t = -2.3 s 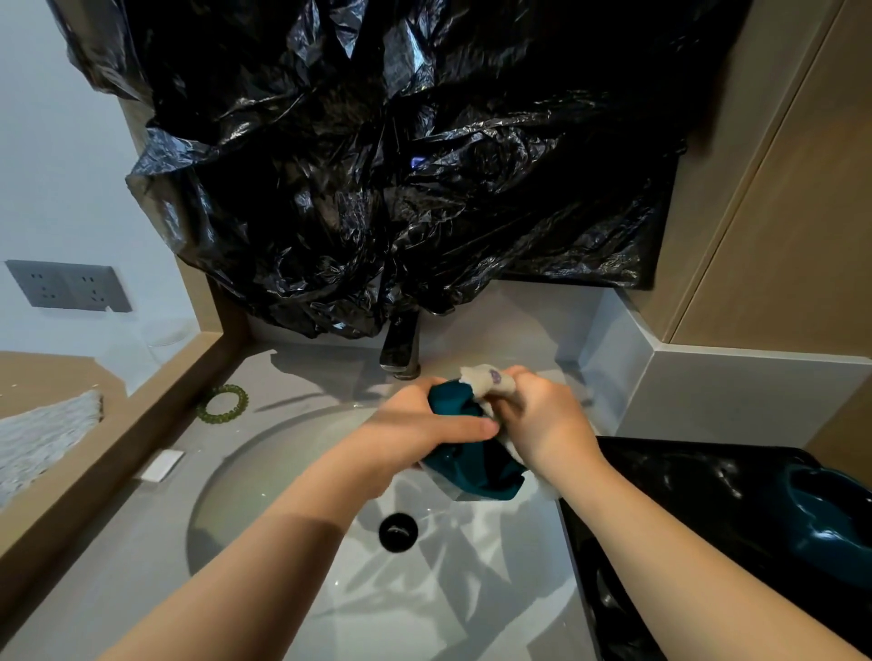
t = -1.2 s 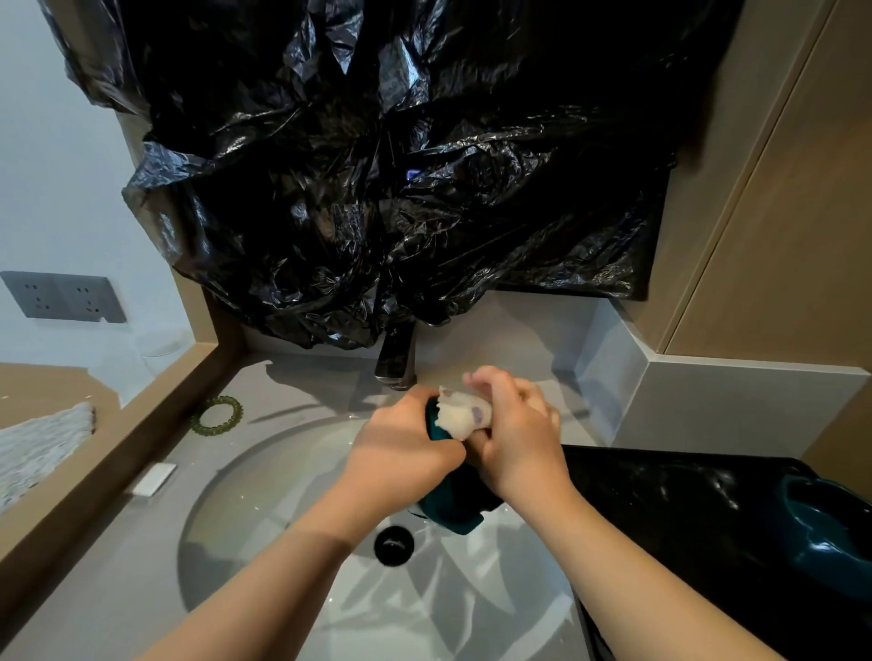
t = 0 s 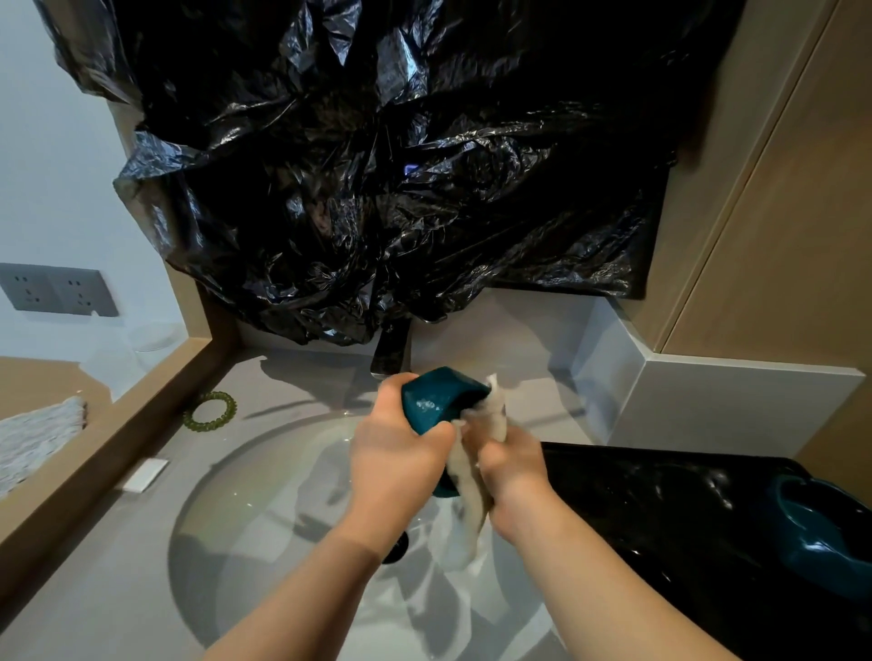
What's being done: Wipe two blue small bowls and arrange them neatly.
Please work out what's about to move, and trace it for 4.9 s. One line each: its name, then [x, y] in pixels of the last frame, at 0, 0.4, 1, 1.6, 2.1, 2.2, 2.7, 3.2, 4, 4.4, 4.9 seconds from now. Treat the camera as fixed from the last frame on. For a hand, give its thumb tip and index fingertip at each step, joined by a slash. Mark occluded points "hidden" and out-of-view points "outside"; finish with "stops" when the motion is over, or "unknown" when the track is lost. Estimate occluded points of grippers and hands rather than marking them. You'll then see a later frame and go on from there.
teal faceted small bowl: [441, 413] [465, 488] [445, 441] [433, 392] [455, 453] [445, 432] [455, 467] [439, 433] [452, 438] [453, 403] [463, 440]
white wiping cloth: [473, 463] [446, 414] [481, 462] [458, 433] [452, 385] [470, 390] [441, 397] [472, 459] [477, 400] [492, 444] [492, 402]
left hand: [437, 418]/[425, 371] [455, 446]/[452, 428] [433, 410]/[419, 386] [423, 375]/[399, 357] [442, 401]/[442, 391] [435, 387]/[427, 390] [451, 429]/[454, 413] [438, 422]/[436, 377] [449, 417]/[442, 397] [461, 406]/[428, 385] [489, 411]/[471, 433]
right hand: [463, 423]/[456, 424] [469, 424]/[452, 411] [474, 437]/[468, 435] [449, 425]/[447, 413] [462, 391]/[452, 388] [470, 387]/[460, 390] [455, 410]/[442, 396] [471, 435]/[467, 422] [485, 407]/[475, 407] [487, 422]/[488, 404] [493, 360]/[495, 370]

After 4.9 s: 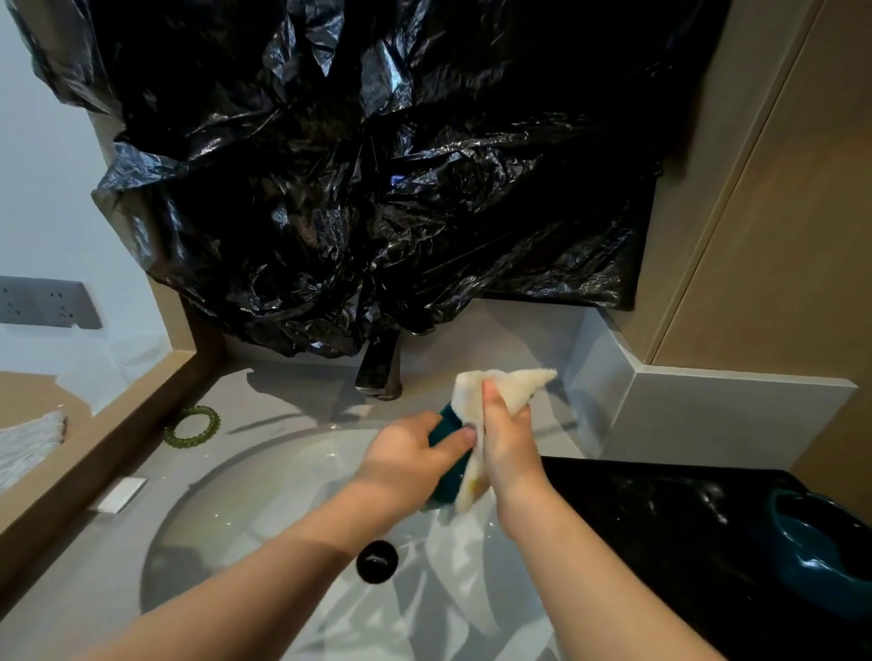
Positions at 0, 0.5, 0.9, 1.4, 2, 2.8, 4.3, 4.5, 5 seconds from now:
teal faceted small bowl: [448, 457] [442, 456] [452, 444] [435, 472] [433, 414] [436, 404] [436, 441] [433, 435] [432, 443]
white wiping cloth: [480, 416] [478, 438] [492, 433] [442, 389] [457, 440] [479, 427] [472, 457] [468, 457] [477, 490]
left hand: [475, 426]/[456, 450] [439, 391]/[457, 411] [442, 372]/[464, 401] [447, 389]/[459, 416] [401, 360]/[434, 381] [398, 363]/[438, 368] [455, 382]/[467, 419] [442, 390]/[456, 418] [410, 386]/[436, 393]
right hand: [479, 374]/[483, 383] [488, 372]/[492, 345] [457, 370]/[449, 390] [448, 373]/[433, 324] [465, 392]/[452, 372] [484, 371]/[461, 351] [477, 366]/[472, 394] [476, 367]/[469, 405] [465, 455]/[465, 389]

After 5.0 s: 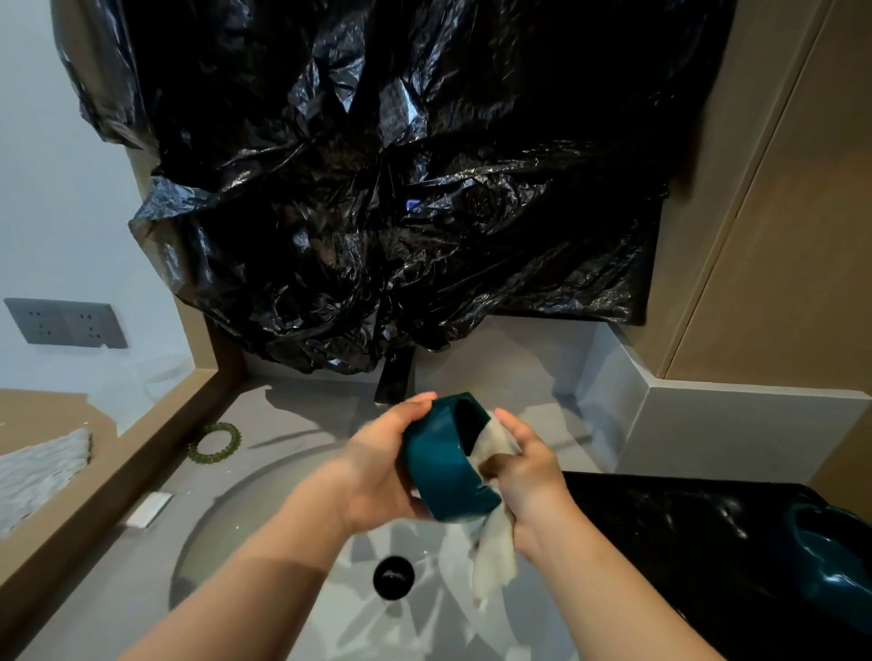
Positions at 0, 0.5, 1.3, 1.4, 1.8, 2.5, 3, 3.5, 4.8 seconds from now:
teal faceted small bowl: [451, 458] [461, 503] [467, 484] [458, 509] [455, 443] [453, 452] [461, 448] [635, 515] [771, 647]
white wiping cloth: [496, 504] [454, 422] [501, 455] [466, 442] [476, 516] [478, 496] [514, 454] [724, 622] outside
left hand: [429, 403]/[454, 409] [461, 470]/[468, 433] [483, 461]/[453, 416] [471, 480]/[459, 454] [449, 436]/[441, 424] [438, 427]/[426, 414] [453, 418]/[438, 395] [606, 480]/[594, 461] [706, 588]/[682, 557]
right hand: [483, 470]/[482, 405] [459, 445]/[438, 416] [489, 447]/[476, 447] [476, 454]/[461, 438] [475, 474]/[474, 467] [465, 464]/[469, 469] [505, 422]/[518, 449] [676, 518]/[671, 514] [819, 641]/[856, 660]

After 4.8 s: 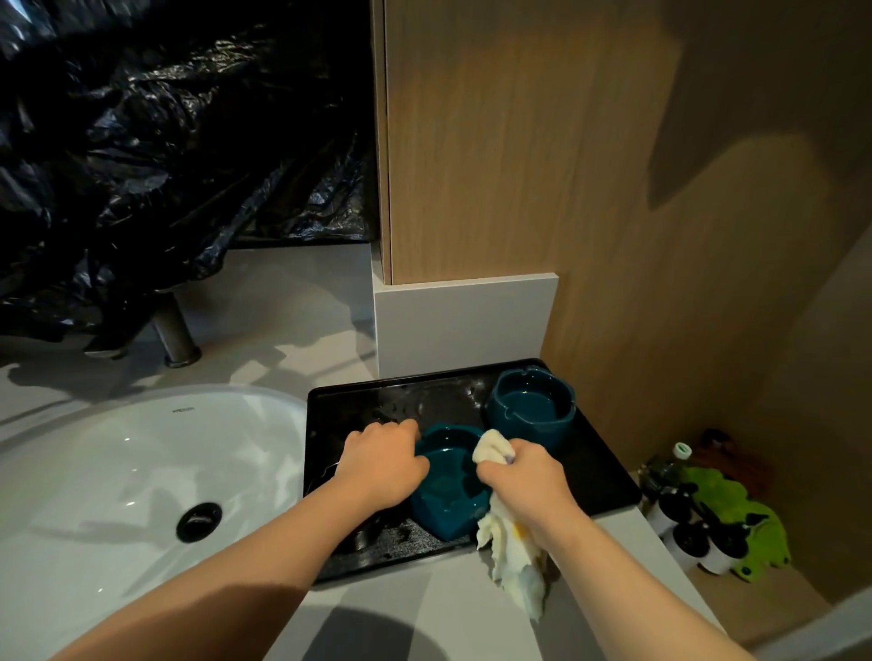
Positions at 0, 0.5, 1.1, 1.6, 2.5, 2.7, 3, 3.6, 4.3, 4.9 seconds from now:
teal faceted small bowl: [531, 408] [531, 408] [532, 410] [497, 357] [47, 498] [43, 499] [66, 466] [94, 481] [94, 496] [94, 522]
white wiping cloth: [508, 525] [582, 491] [600, 472] [558, 419] [122, 557] [154, 554] [192, 541] [193, 549] [174, 500] [168, 506]
left hand: [418, 450]/[413, 432] [449, 405]/[461, 407] [502, 394]/[488, 399] [467, 349]/[464, 349] [16, 497]/[10, 488] [20, 509]/outside [61, 493]/[48, 425] [76, 526]/[87, 444] [82, 500]/[63, 475] [82, 529]/[73, 501]
right hand: [481, 465]/[495, 470] [564, 394]/[554, 425] [586, 394]/[582, 402] [533, 337]/[531, 352] [150, 482]/[142, 486] [186, 481]/[170, 487] [222, 483]/[209, 488] [225, 490]/[204, 500] [147, 500]/[218, 458] [167, 511]/[201, 478]

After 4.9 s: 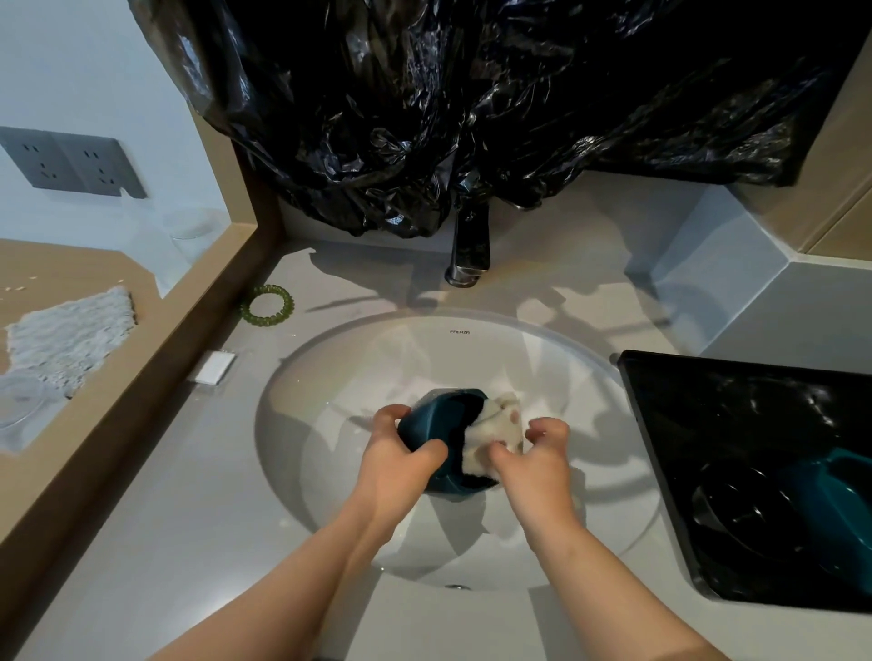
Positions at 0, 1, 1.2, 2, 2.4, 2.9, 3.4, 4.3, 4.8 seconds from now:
teal faceted small bowl: [447, 440] [456, 452] [461, 477] [441, 446] [462, 485] [442, 449] [451, 466] [458, 450] [461, 414]
white wiping cloth: [493, 439] [480, 490] [486, 432] [476, 449] [455, 421] [470, 466] [468, 413] [466, 383] [488, 398]
left hand: [441, 445]/[418, 411] [443, 440]/[438, 411] [454, 454]/[454, 428] [429, 436]/[424, 404] [445, 460]/[456, 428] [437, 440]/[424, 400] [442, 448]/[440, 414] [451, 408]/[439, 413] [445, 387]/[437, 382]
right hand: [496, 445]/[521, 419] [470, 466]/[475, 463] [482, 429]/[485, 418] [485, 447]/[483, 441] [470, 426]/[451, 396] [486, 448]/[472, 455] [474, 422]/[475, 411] [462, 404]/[460, 366] [486, 400]/[478, 389]

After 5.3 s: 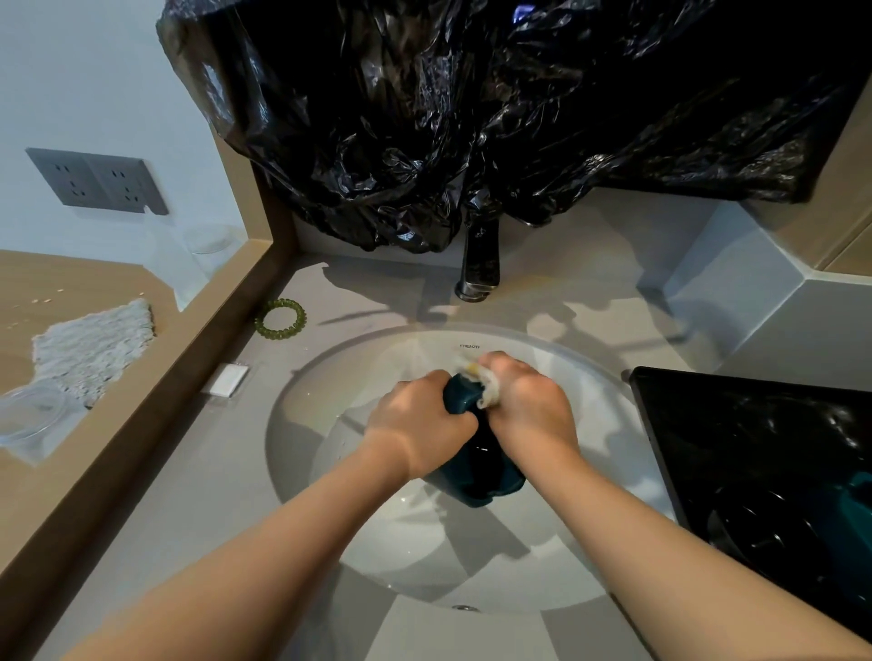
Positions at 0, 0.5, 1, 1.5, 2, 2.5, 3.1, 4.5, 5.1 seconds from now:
teal faceted small bowl: [478, 450] [476, 399] [479, 455] [488, 420] [480, 388] [487, 423] [488, 417] [489, 404] [465, 390]
white wiping cloth: [480, 382] [504, 423] [472, 387] [520, 382] [509, 407] [490, 351] [515, 362] [526, 373] [500, 428]
left hand: [463, 408]/[456, 403] [473, 406]/[451, 381] [469, 417]/[460, 417] [479, 395]/[459, 391] [474, 381]/[455, 365] [480, 378]/[466, 383] [485, 390]/[465, 377] [482, 389]/[474, 357] [448, 379]/[439, 355]
right hand: [483, 386]/[472, 373] [500, 415]/[496, 402] [471, 386]/[471, 375] [517, 379]/[514, 381] [506, 410]/[498, 399] [502, 362]/[490, 351] [509, 369]/[505, 362] [526, 387]/[517, 372] [502, 419]/[486, 407]

